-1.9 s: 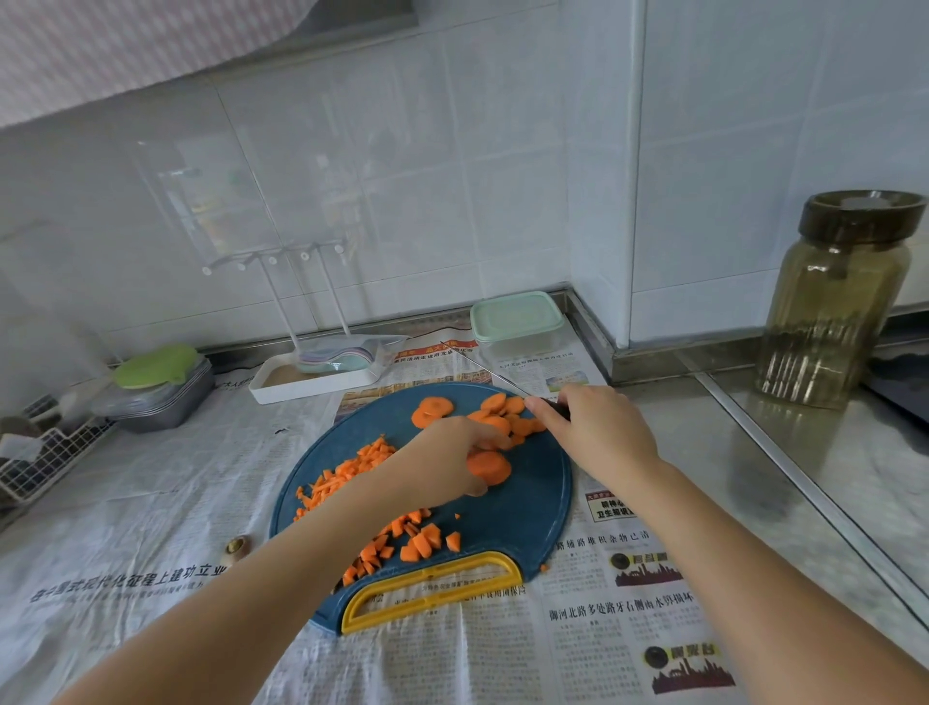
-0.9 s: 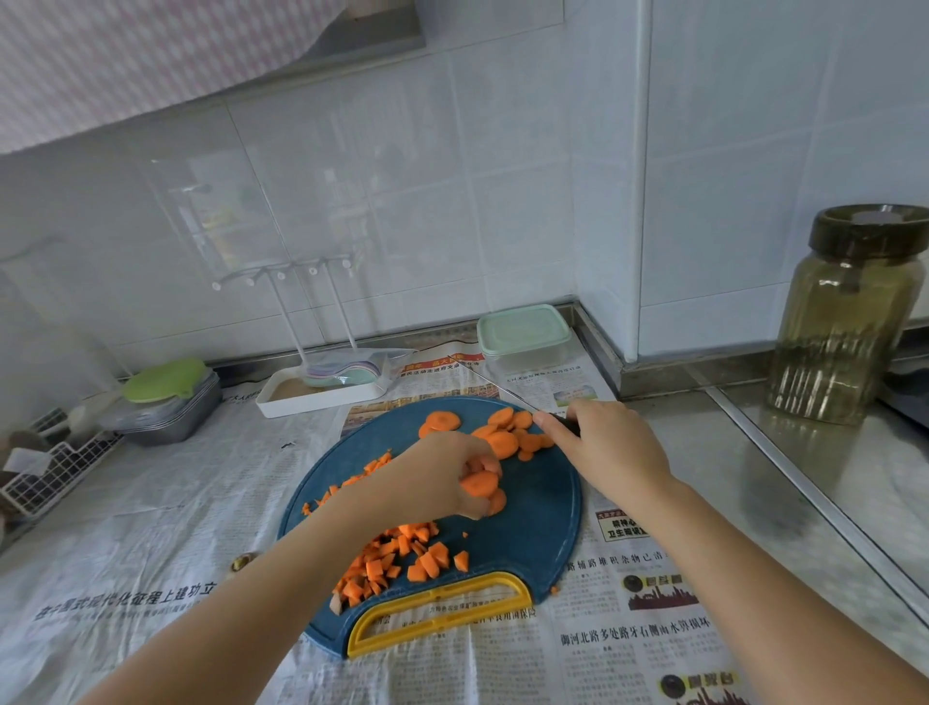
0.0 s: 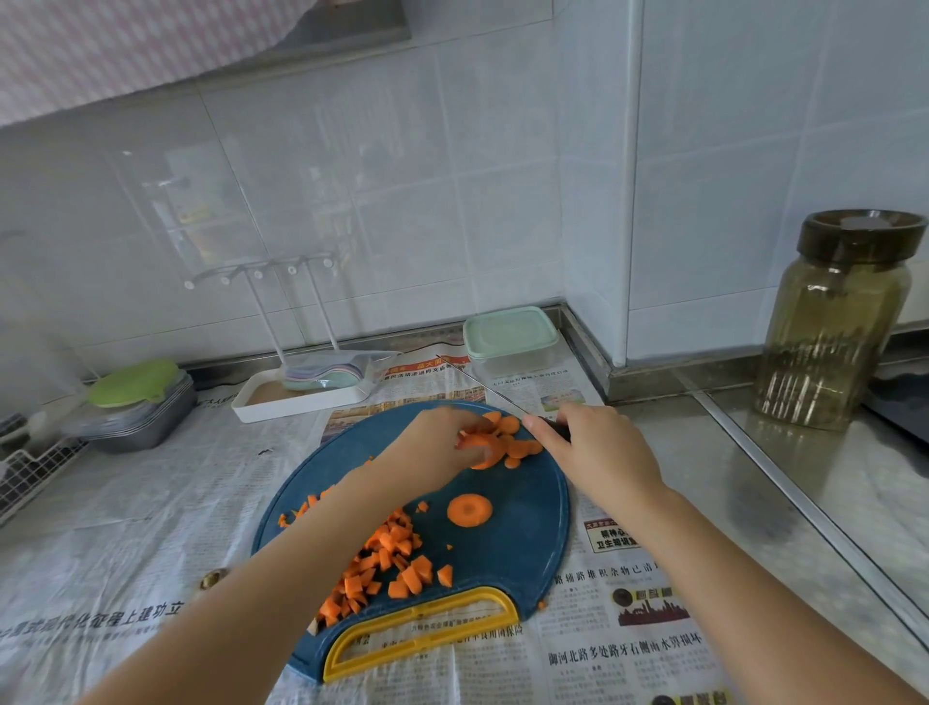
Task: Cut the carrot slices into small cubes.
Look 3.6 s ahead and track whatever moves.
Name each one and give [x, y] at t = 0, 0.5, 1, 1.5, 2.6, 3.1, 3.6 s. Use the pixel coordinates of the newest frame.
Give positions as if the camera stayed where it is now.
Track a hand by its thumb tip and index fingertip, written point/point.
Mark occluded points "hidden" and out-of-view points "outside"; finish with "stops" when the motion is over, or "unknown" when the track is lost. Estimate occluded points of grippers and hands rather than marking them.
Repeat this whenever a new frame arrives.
stack of round carrot slices: [483, 449] [485, 447] [473, 504] [476, 504] [468, 508] stops
left hand: [491, 447]/[495, 416] [498, 458]/[500, 432] [481, 514]/[491, 485] [498, 522]/[499, 472] [442, 431]/[430, 414] [499, 459]/[498, 418] [487, 446]/[497, 413]

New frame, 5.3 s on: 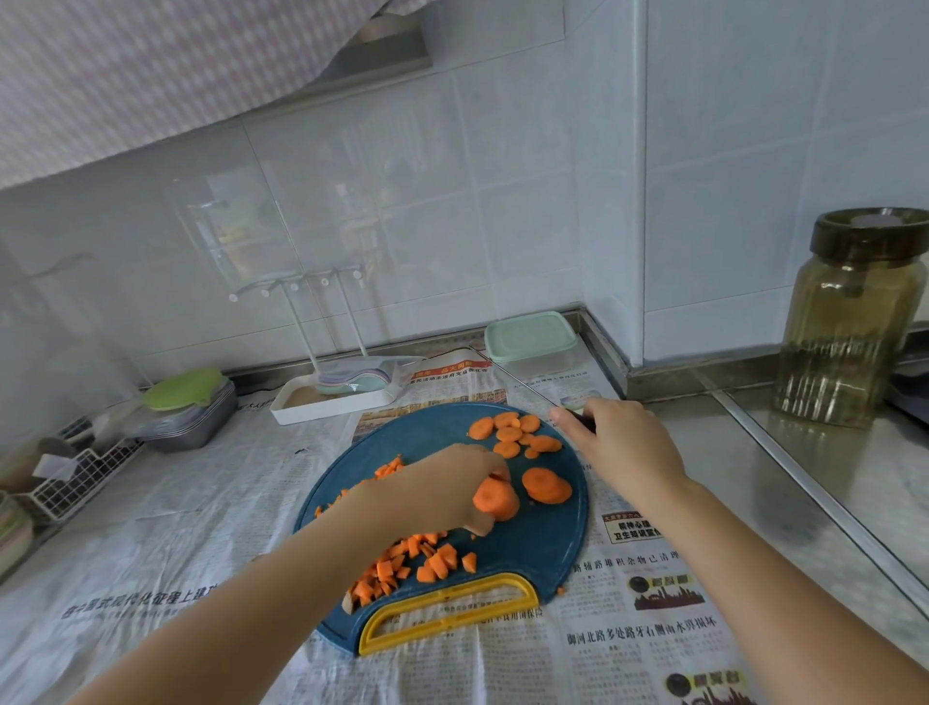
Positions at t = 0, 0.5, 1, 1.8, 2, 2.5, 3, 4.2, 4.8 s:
black kitchen knife: [560, 407] [556, 410] [559, 405] [595, 481] [582, 494] [572, 507] [562, 514] [567, 502] [562, 516]
stack of round carrot slices: [495, 499] [495, 459] [546, 483] [519, 499] [519, 499] [522, 497] [521, 499] [531, 500] [532, 503]
left hand: [493, 516]/[499, 491] [501, 479]/[516, 438] [559, 506]/[566, 473] [492, 528]/[494, 487] [485, 507]/[484, 481] [504, 500]/[521, 457] [509, 487]/[501, 455] [526, 488]/[515, 475] [522, 493]/[512, 484]
right hand: [553, 398]/[579, 407] [550, 403]/[585, 428] [554, 400]/[581, 419] [611, 472]/[667, 519] [598, 487]/[661, 531] [580, 497]/[641, 552] [568, 509]/[610, 564] [565, 507]/[599, 548] [559, 520]/[593, 537]

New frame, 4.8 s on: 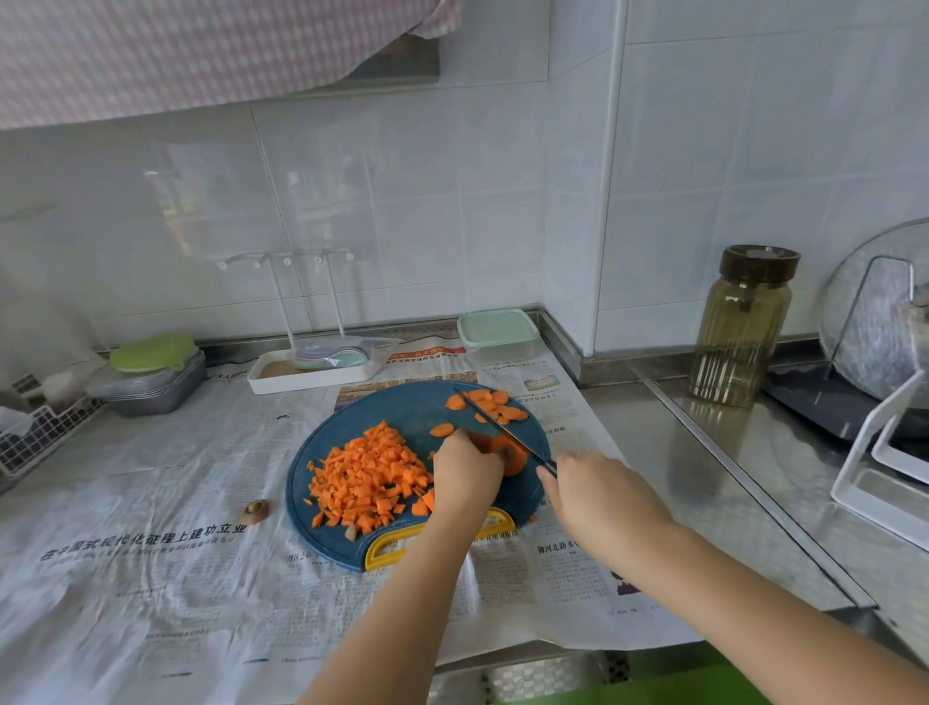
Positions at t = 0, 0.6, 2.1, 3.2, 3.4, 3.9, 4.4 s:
right hand: [537, 457]/[558, 474] [538, 449]/[562, 477] [540, 451]/[570, 481] [534, 461]/[562, 496] [542, 446]/[571, 482] [535, 453]/[566, 481] [538, 456]/[565, 486]

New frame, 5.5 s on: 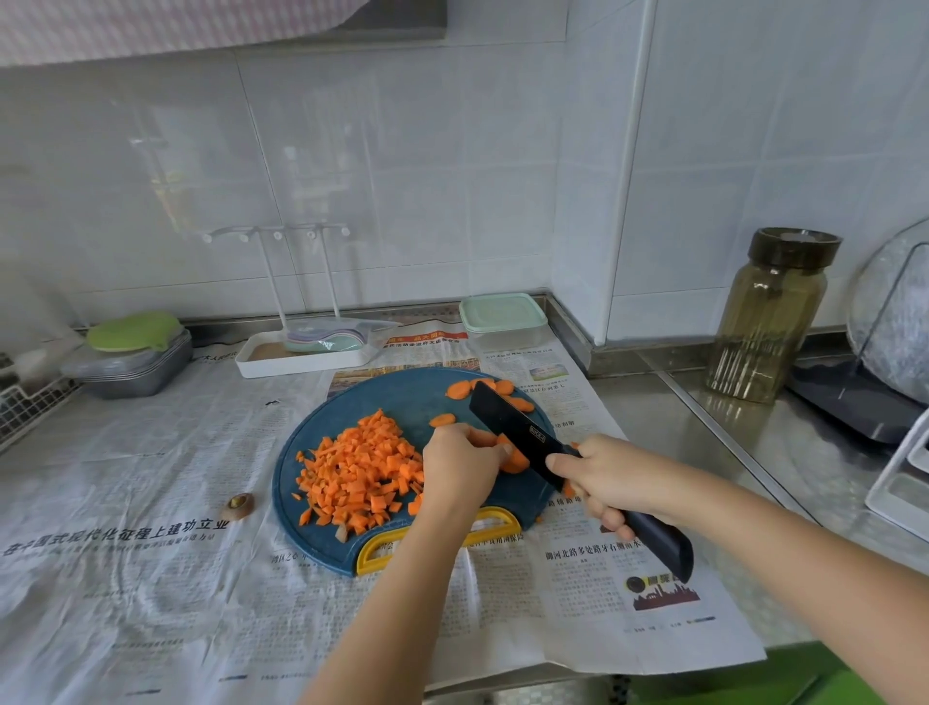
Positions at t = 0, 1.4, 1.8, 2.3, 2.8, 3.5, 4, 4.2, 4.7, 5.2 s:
left hand: [507, 442]/[501, 443] [498, 452]/[502, 451] [499, 450]/[486, 457] [516, 440]/[488, 457] [505, 452]/[500, 459] [505, 454]/[500, 460] [509, 458]/[503, 464] stops
right hand: [548, 461]/[577, 497] [553, 471]/[578, 498] [552, 467]/[573, 498] [541, 466]/[559, 483] [550, 461]/[572, 496] [541, 469]/[554, 482] [548, 472]/[564, 494] [555, 461]/[571, 492] [552, 469]/[572, 501] [556, 471]/[569, 502]

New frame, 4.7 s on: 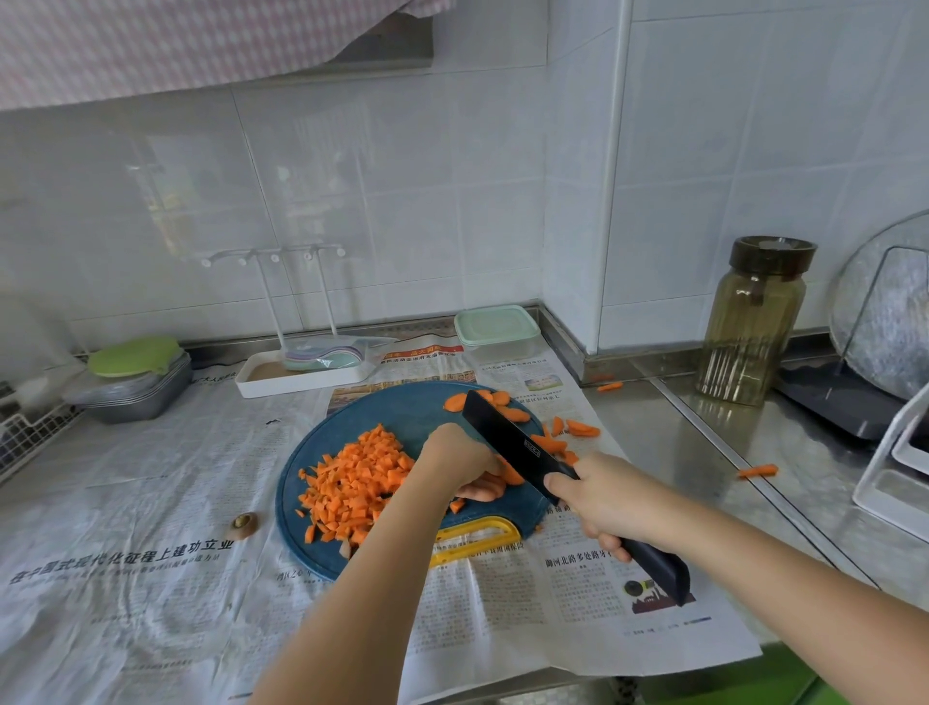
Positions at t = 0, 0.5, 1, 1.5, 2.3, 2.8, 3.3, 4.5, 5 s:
black kitchen knife: [544, 470] [546, 469] [543, 478] [540, 472] [541, 484] [542, 475] [568, 415] [639, 413] [660, 389]
left hand: [496, 469]/[501, 478] [503, 471]/[500, 479] [497, 471]/[498, 480] [498, 471]/[501, 483] [489, 471]/[499, 482] [493, 472]/[497, 485] [440, 394]/[445, 395] [487, 473]/[497, 435] [523, 439]/[524, 428]
right hand: [549, 477]/[569, 508] [552, 479]/[567, 508] [547, 485]/[558, 506] [551, 486]/[563, 519] [543, 491]/[556, 512] [548, 489]/[563, 517] [567, 430]/[595, 453] [656, 428]/[687, 449] [679, 407]/[708, 429]

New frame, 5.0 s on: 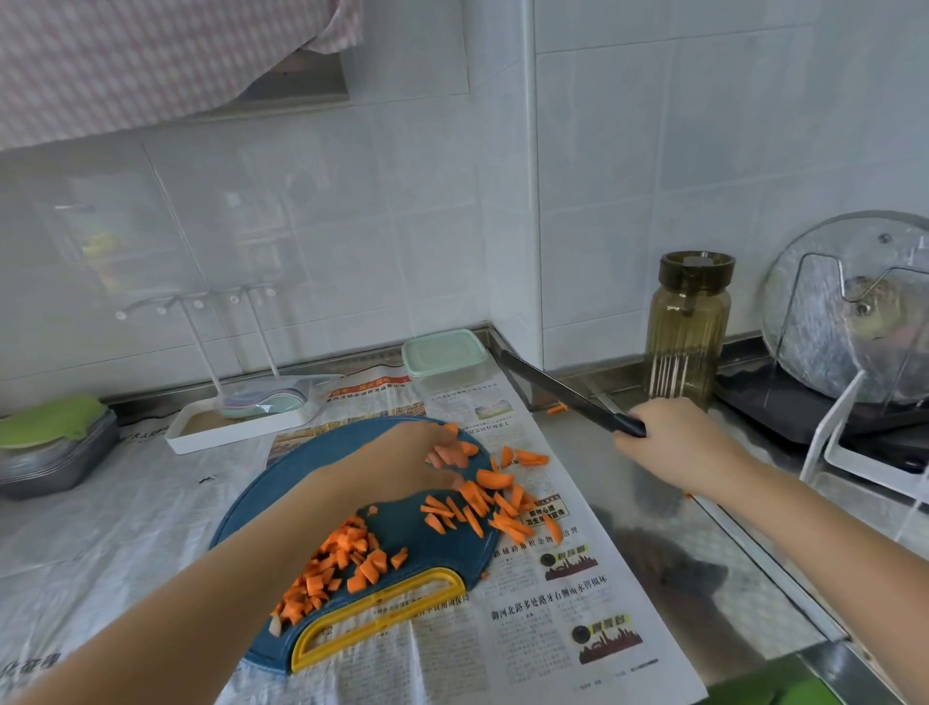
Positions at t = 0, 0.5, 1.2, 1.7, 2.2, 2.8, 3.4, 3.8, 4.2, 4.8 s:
black kitchen knife: [598, 416] [587, 426] [499, 524] [475, 526] [470, 531] [476, 524] [465, 518] [471, 502] [478, 533] [705, 425]
bunch of carrot sticks: [450, 513] [450, 513] [433, 534] [437, 540] [438, 543] [435, 537] [441, 543] hidden hidden hidden
left hand: [466, 479]/[468, 466] [500, 473]/[502, 470] [436, 546]/[439, 547] [428, 552]/[445, 545] [431, 546]/[447, 538] [428, 543]/[446, 533] [428, 551]/[447, 532] [387, 471]/[401, 468] [443, 489]/[438, 527] [610, 466]/[606, 454]
right hand: [619, 432]/[645, 454] [601, 445]/[627, 464] [498, 536]/[534, 562] [470, 530]/[514, 555] [477, 537]/[508, 554] [478, 537]/[510, 554] [463, 528]/[496, 553] [468, 515]/[505, 534] [482, 532]/[507, 532] [711, 439]/[736, 460]

